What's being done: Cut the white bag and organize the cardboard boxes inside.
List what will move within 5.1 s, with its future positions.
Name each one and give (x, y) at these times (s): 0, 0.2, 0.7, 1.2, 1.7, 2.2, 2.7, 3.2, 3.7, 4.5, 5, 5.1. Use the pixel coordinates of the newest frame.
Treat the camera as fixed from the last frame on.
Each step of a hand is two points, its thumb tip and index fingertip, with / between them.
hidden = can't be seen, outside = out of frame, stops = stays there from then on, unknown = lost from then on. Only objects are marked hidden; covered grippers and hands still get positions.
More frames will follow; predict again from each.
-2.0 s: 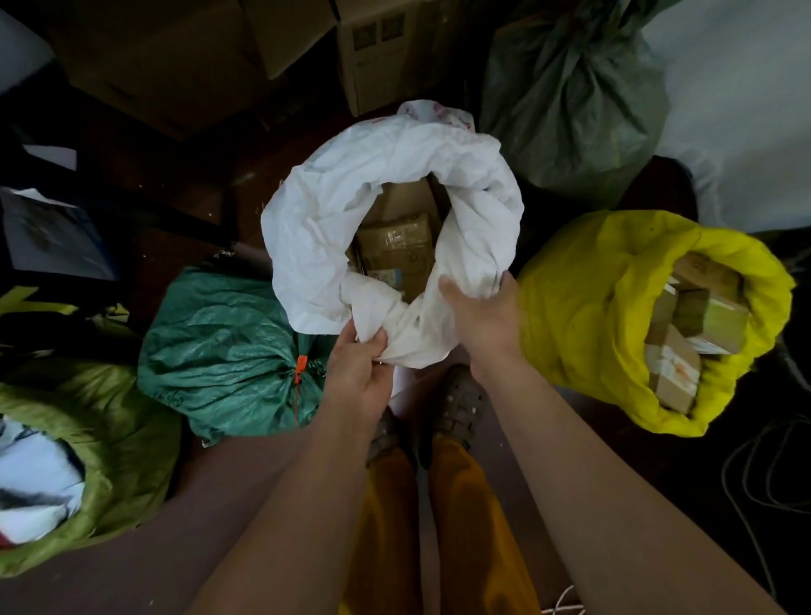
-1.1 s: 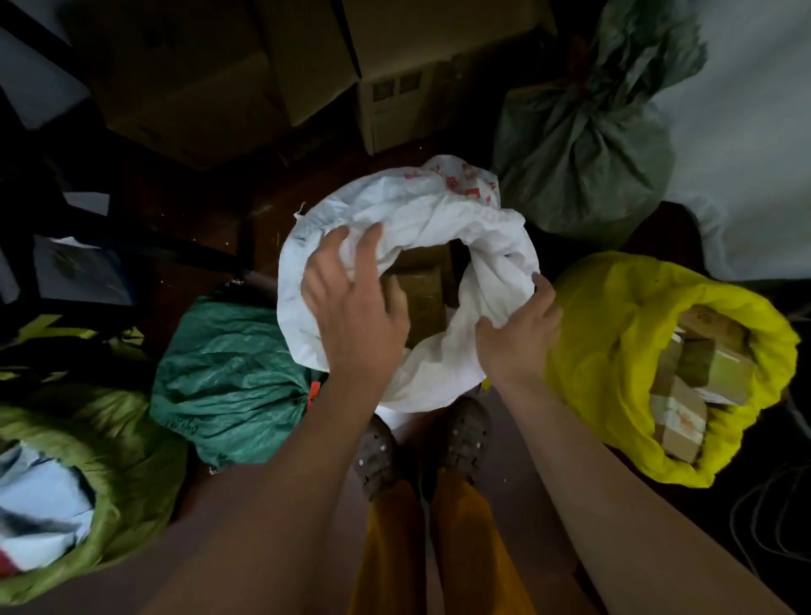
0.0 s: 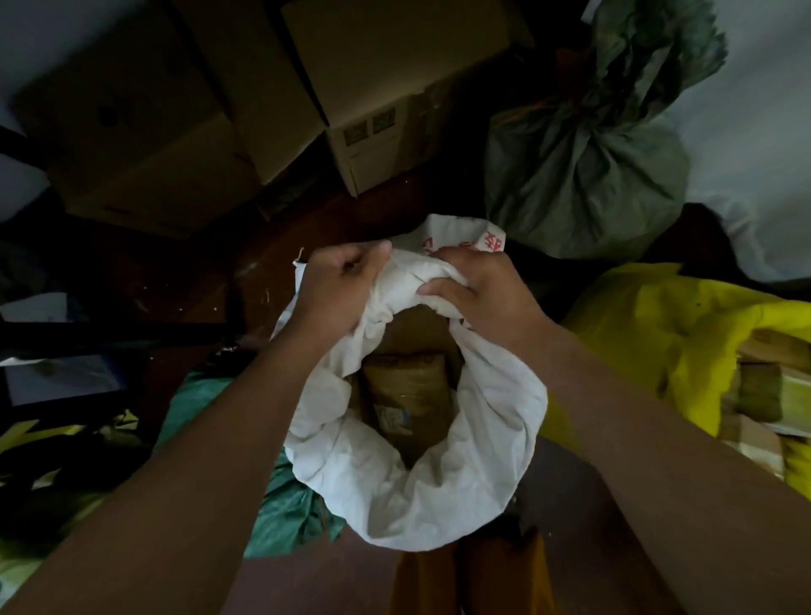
white woven sack of cardboard boxes: (413, 384) (414, 397) (420, 390) (422, 388) (420, 391) (414, 391) (412, 365) (431, 366) (432, 366) (458, 365) (413, 355) (400, 356)
left hand: (387, 242)/(390, 267) (390, 263)/(369, 260) (361, 284)/(368, 307) (365, 279)/(358, 312) (361, 372)/(326, 328) (302, 332)/(308, 327) (366, 261)/(372, 275) (397, 265)/(395, 289) (407, 345)/(357, 299) (413, 356)/(367, 309) (320, 327)/(332, 241) (310, 318)/(331, 233)
right hand: (425, 280)/(426, 278) (440, 264)/(445, 289) (479, 249)/(481, 289) (414, 319)/(408, 259) (419, 315)/(410, 272) (432, 278)/(437, 303) (515, 274)/(499, 289) (418, 316)/(425, 259) (435, 291)/(426, 256) (497, 265)/(496, 275) (491, 262)/(483, 279) (486, 264)/(480, 285)

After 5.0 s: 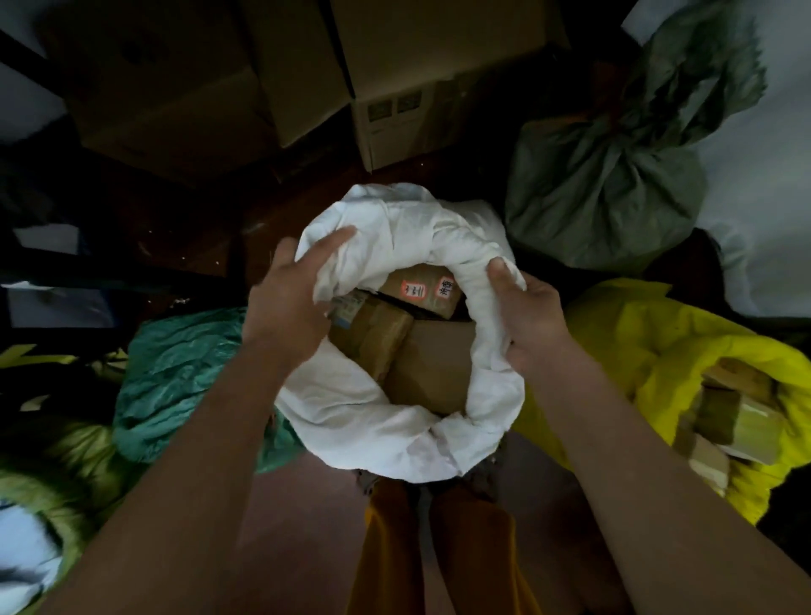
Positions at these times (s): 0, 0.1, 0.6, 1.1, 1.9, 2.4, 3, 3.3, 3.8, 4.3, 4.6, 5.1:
white woven sack of cardboard boxes: (405, 335) (393, 334) (405, 342) (398, 339) (407, 353) (401, 352) (402, 373) (409, 384) (408, 383) (396, 376) (389, 374) (409, 364)
left hand: (322, 296)/(346, 217) (314, 286)/(345, 209) (357, 297)/(337, 242) (326, 280)/(321, 242) (354, 296)/(331, 256) (380, 300)/(347, 256) (357, 276)/(352, 274) (375, 280)/(373, 300) (355, 301)/(330, 291) (316, 301)/(319, 323) (326, 266)/(335, 295) (363, 251)/(366, 272)
right hand: (491, 259)/(481, 274) (486, 261)/(478, 279) (489, 300)/(490, 291) (453, 277)/(455, 244) (497, 261)/(489, 286) (389, 283)/(404, 235) (401, 252)/(408, 260) (417, 259)/(427, 264) (390, 303)/(393, 269) (437, 275)/(444, 283) (468, 280)/(467, 298) (396, 296)/(384, 264)

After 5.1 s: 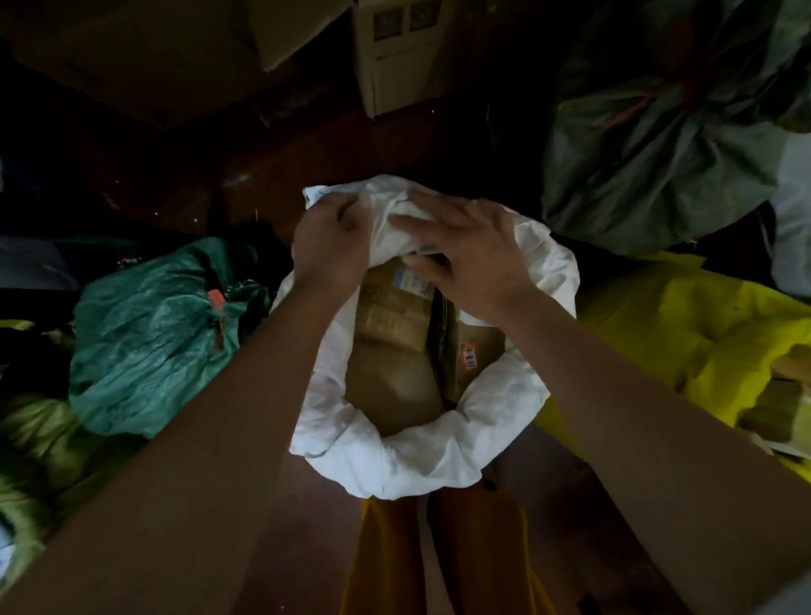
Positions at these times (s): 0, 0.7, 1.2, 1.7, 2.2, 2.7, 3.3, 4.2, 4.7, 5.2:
white woven sack of cardboard boxes: (421, 340) (432, 327) (434, 324) (466, 330) (467, 344) (478, 359) (428, 359) (414, 343) (412, 354) (423, 341)
left hand: (367, 196)/(370, 225) (294, 283)/(298, 284) (390, 179)/(377, 186) (377, 241)/(370, 243) (385, 246)/(384, 273) (454, 351)/(388, 325) (305, 235)/(318, 248) (341, 267)/(308, 248) (299, 294)/(312, 298) (370, 325)/(307, 299)
right hand: (406, 256)/(393, 215) (427, 223)/(428, 209) (521, 240)/(512, 259) (550, 254)/(570, 220) (456, 251)/(457, 238) (475, 218)/(484, 245) (501, 210)/(501, 240) (398, 273)/(408, 198) (426, 212)/(417, 205) (492, 194)/(481, 197)

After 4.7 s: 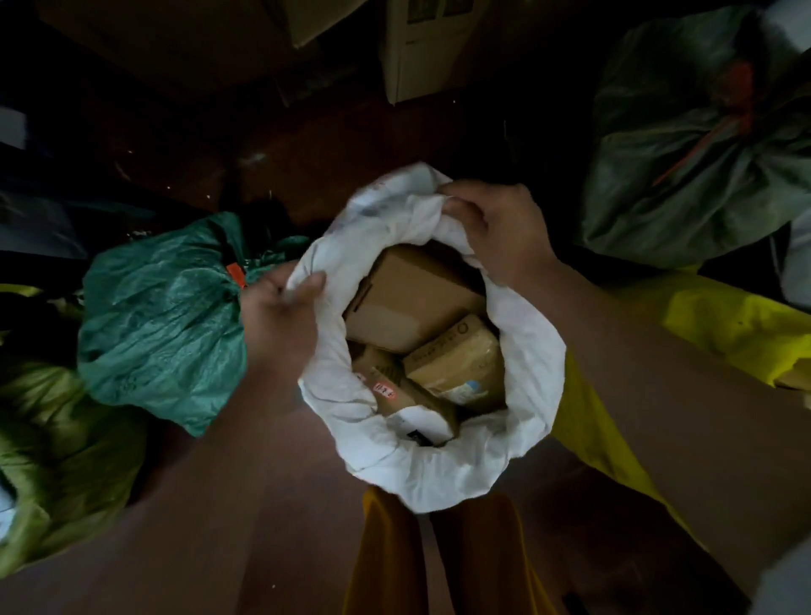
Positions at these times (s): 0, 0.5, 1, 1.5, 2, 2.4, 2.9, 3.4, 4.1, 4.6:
white woven sack of cardboard boxes: (428, 340) (439, 328) (442, 305) (457, 274) (450, 298) (435, 301) (464, 299) (470, 312) (472, 309) (455, 299)
left hand: (319, 273)/(332, 278) (389, 308)/(328, 278) (340, 245)/(345, 247) (381, 277)/(313, 271) (307, 255)/(307, 253) (360, 165)/(359, 159) (386, 237)/(376, 198) (353, 204)/(334, 194) (361, 277)/(359, 259) (352, 357)/(310, 295)
right hand: (452, 198)/(442, 191) (517, 185)/(505, 188) (555, 191)/(560, 151) (388, 233)/(367, 186) (380, 188)/(400, 185) (461, 178)/(476, 209) (515, 191)/(516, 211) (528, 187)/(523, 211) (545, 175)/(548, 207) (489, 167)/(479, 151)

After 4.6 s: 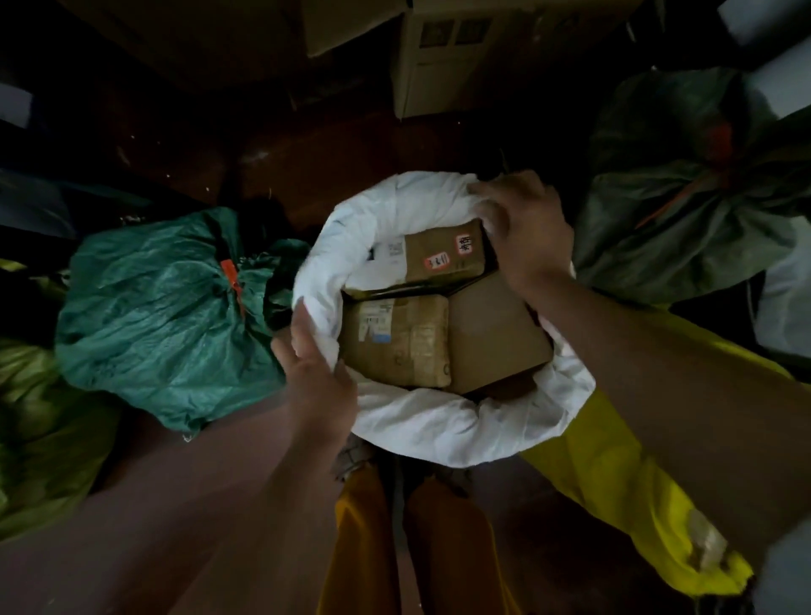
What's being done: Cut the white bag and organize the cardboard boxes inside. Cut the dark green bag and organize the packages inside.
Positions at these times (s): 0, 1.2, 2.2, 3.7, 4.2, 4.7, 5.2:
white woven sack of cardboard boxes: (441, 317) (449, 356) outside outside outside stops
left hand: (336, 365)/(300, 300) (338, 320)/(324, 297) outside outside outside (26, 613)/outside (184, 394)/(98, 354)
right hand: (485, 195)/(477, 178) (579, 372)/(579, 332) (417, 592)/(398, 549) outside outside (187, 418)/(187, 368) (236, 323)/(237, 311)

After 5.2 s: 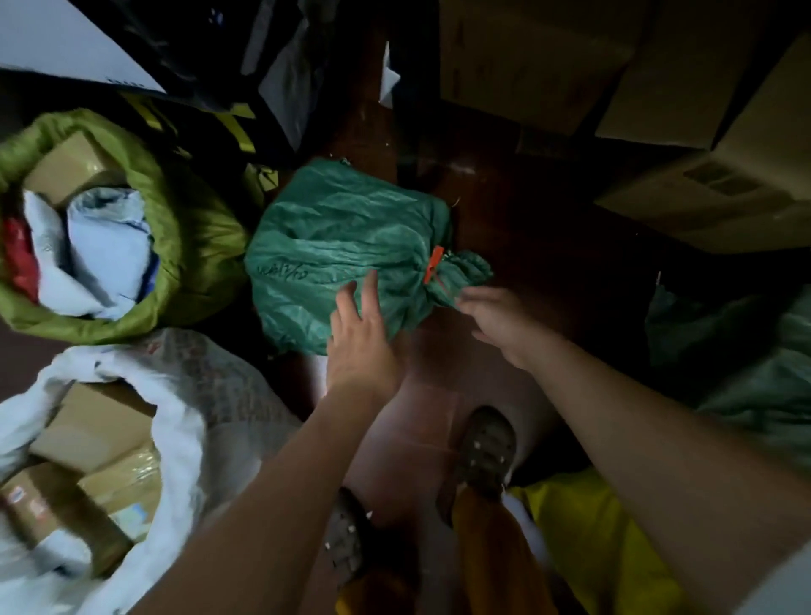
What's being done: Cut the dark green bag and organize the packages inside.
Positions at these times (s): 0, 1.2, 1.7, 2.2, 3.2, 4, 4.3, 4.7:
dark green sack with orange tie: (352, 256) (431, 287) (440, 305) (447, 326) (436, 350) (451, 280) (474, 291) (483, 307)
left hand: (403, 332)/(366, 268) (519, 265)/(517, 281) (502, 264)/(484, 255) (492, 348)/(492, 303) (467, 371)/(466, 312) (515, 291)/(510, 214) (548, 260)/(530, 176) (555, 304)/(536, 221)
right hand: (455, 300)/(451, 290) (511, 321)/(556, 253) (516, 286)/(525, 274) (503, 288)/(507, 291) (454, 346)/(462, 308) (668, 183)/(688, 127) unknown

